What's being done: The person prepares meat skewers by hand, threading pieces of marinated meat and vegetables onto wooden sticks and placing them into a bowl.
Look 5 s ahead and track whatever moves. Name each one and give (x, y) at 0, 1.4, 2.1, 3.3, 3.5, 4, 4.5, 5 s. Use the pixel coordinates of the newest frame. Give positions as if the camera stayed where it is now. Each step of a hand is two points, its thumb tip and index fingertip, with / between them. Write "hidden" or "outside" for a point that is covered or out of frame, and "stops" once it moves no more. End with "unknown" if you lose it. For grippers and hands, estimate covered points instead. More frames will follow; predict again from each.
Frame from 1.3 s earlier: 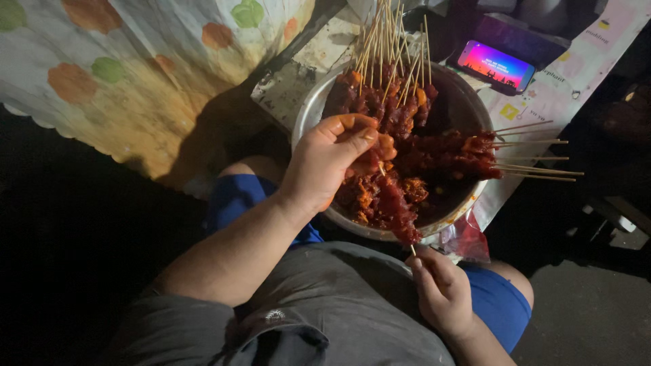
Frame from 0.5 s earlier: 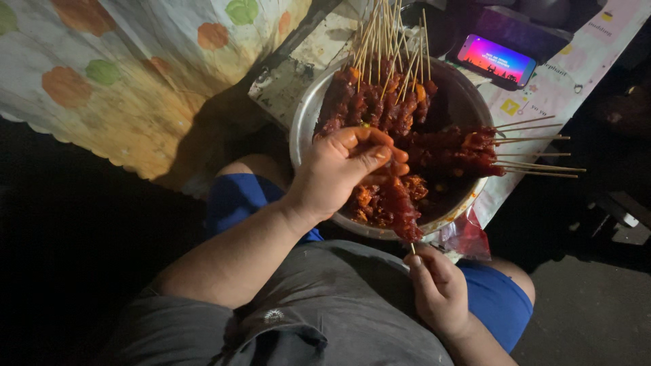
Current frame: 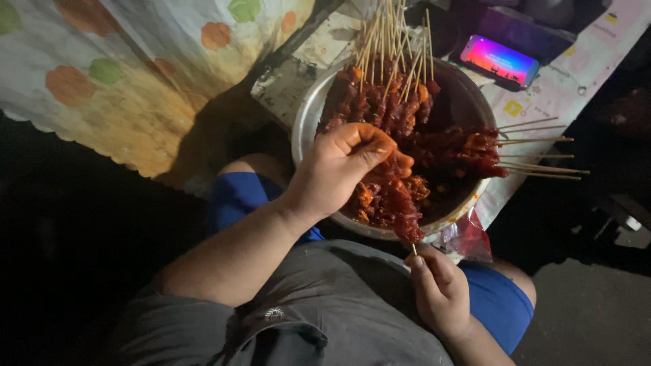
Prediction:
wooden skewer with red meat: (402, 206) (408, 201) (410, 195) (465, 148) (464, 149) (464, 149) (464, 149) hidden
wooden skewer with red meat: hidden hidden hidden hidden hidden hidden (432, 96) (417, 139)
left hand: (383, 145)/(394, 150) (411, 183)/(419, 176) (424, 221)/(427, 187) (367, 183)/(368, 153) (358, 173)/(358, 148) (426, 111)/(425, 113) (432, 105)/(427, 99) (422, 146)/(410, 155)
right hand: (416, 259)/(409, 262) (421, 258)/(413, 261) (421, 252)/(414, 255) (529, 158)/(515, 149) (570, 183)/(570, 172) (516, 275)/(539, 271) (515, 269)/(535, 261) (507, 262)/(496, 239)

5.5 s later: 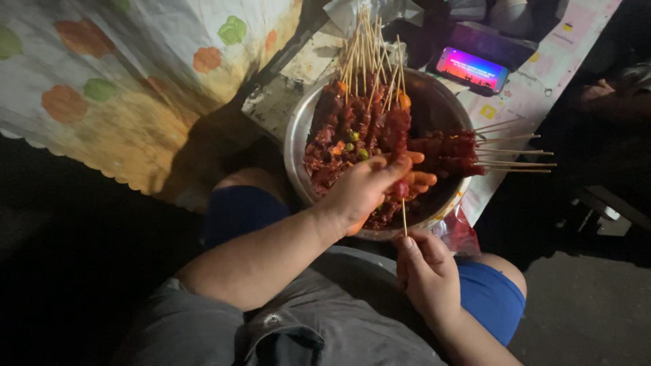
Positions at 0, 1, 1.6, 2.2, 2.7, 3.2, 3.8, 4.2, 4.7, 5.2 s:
wooden skewer with red meat: (401, 168) (401, 180) (404, 185) (394, 194) (394, 195) (392, 199) (419, 190) (418, 189) (411, 186) (398, 195)
piece of marinated meat: hidden hidden hidden hidden hidden hidden hidden hidden (322, 160) (354, 134)
left hand: (401, 160)/(422, 164) (407, 165)/(418, 171) (408, 182)/(422, 176) (394, 149)/(405, 152) (398, 162)/(406, 159) (388, 146)/(406, 156) (354, 168)/(356, 157) (328, 154)/(335, 149) (323, 170)/(321, 173) (357, 139)/(368, 133)
right hand: (407, 241)/(398, 239) (407, 250)/(403, 246) (410, 254)/(404, 252) (405, 260)/(400, 259) (404, 259)/(400, 259) (404, 262)/(399, 262) (426, 253)/(418, 252) (426, 251)/(418, 251) (422, 250)/(413, 246) (412, 259)/(407, 253)

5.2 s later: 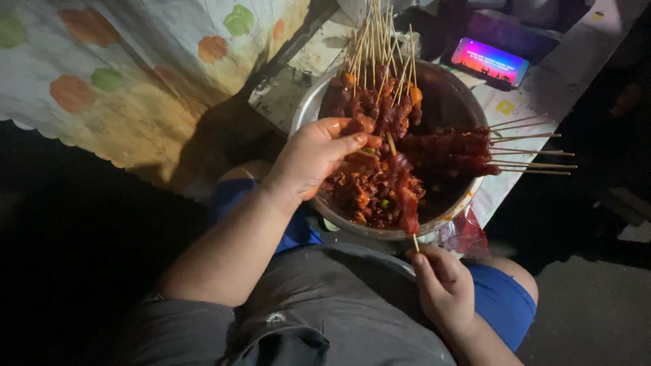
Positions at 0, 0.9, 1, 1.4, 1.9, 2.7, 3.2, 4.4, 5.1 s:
wooden skewer with red meat: (405, 193) (392, 202) (393, 202) (395, 203) (397, 200) (402, 202) (398, 202) (406, 195) (409, 191)
piece of marinated meat: (359, 129) (359, 128) (361, 132) (365, 134) (378, 150) (388, 166) (386, 163) (397, 162) hidden
left hand: (362, 134)/(374, 127) (363, 129)/(375, 125) (369, 129)/(378, 121) (374, 143)/(384, 137) (368, 128)/(383, 127) (386, 157)/(403, 154) (374, 145)/(389, 153) (409, 189)/(404, 184) (415, 201)/(423, 184)

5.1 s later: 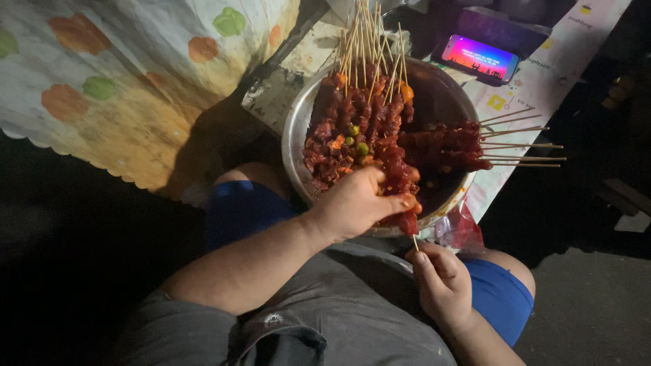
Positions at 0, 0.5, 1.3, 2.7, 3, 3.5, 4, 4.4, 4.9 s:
wooden skewer with red meat: (403, 189) (439, 173) (465, 153) (447, 149) (447, 149) (447, 149) hidden hidden hidden
wooden skewer with red meat: hidden hidden hidden (390, 113) (394, 111) (393, 109) (389, 108) (405, 183) (392, 185)
left hand: (407, 198)/(415, 182) (395, 191)/(399, 156) (347, 155)/(352, 124) (387, 127)/(378, 128) (387, 122)/(380, 119) (390, 129)/(379, 126) (401, 116)/(394, 111) (395, 191)/(405, 179) (389, 153)/(395, 134)
right hand: (419, 257)/(412, 256) (442, 249)/(438, 240) (519, 211)/(513, 216) (510, 263)/(529, 257) (508, 259)/(527, 251) (509, 260)/(524, 253) (528, 262)/(537, 252) (492, 249)/(499, 222) (420, 245)/(414, 239)

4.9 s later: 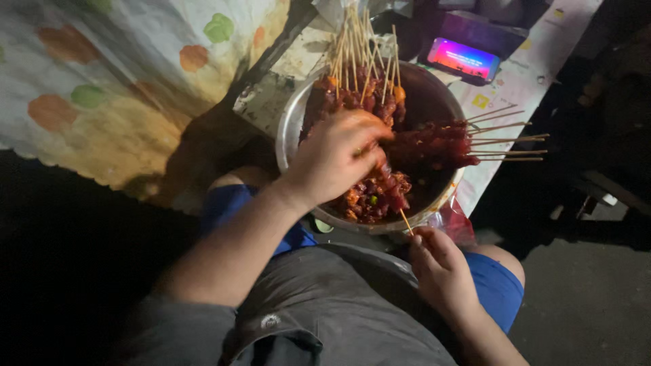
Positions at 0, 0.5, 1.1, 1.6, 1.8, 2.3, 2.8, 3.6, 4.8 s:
wooden skewer with red meat: (387, 183) (389, 168) (388, 166) (386, 167) (386, 168) (392, 171) (391, 173) (381, 194) (400, 185)
left hand: (384, 151)/(389, 133) (396, 171)/(400, 181) (396, 182)/(402, 187) (393, 183)/(399, 187) (394, 182)/(401, 187) (395, 181)/(405, 180) (393, 177)/(405, 183) (366, 138)/(380, 141) (358, 153)/(355, 145)
right hand: (416, 240)/(410, 235) (398, 233)/(391, 231) (390, 232)/(386, 234) (390, 231)/(384, 234) (394, 228)/(385, 235) (393, 230)/(393, 232) (392, 235)/(393, 234) (390, 244)/(394, 240) (408, 236)/(408, 236)

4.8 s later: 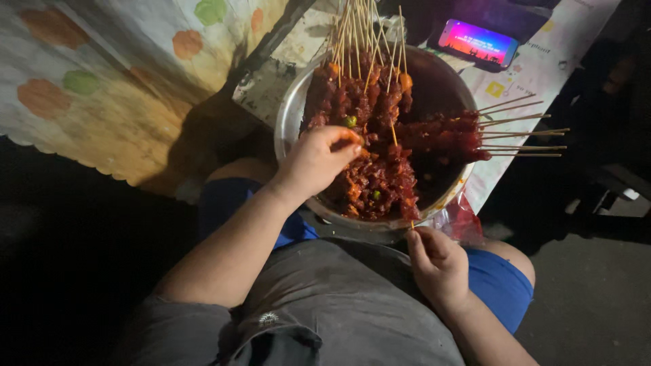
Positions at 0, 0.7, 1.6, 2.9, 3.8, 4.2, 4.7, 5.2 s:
wooden skewer with red meat: (404, 181) (409, 180) (397, 191) (391, 199) (389, 204) stops
piece of marinated meat: hidden (372, 165) (356, 146) (362, 145) (367, 159) (364, 162) (368, 159) (373, 162)
left hand: (358, 148)/(356, 139) (372, 180)/(374, 174) (353, 131)/(366, 128) (348, 128)/(370, 117) (375, 151)/(385, 152) (351, 137)/(365, 147) (366, 146)/(380, 144) (371, 152)/(384, 147)
right hand: (411, 235)/(411, 234) (416, 236)/(416, 235) (409, 244)/(410, 239) (405, 251)/(406, 247) (401, 257)/(403, 253) (408, 252)/(410, 246) stops

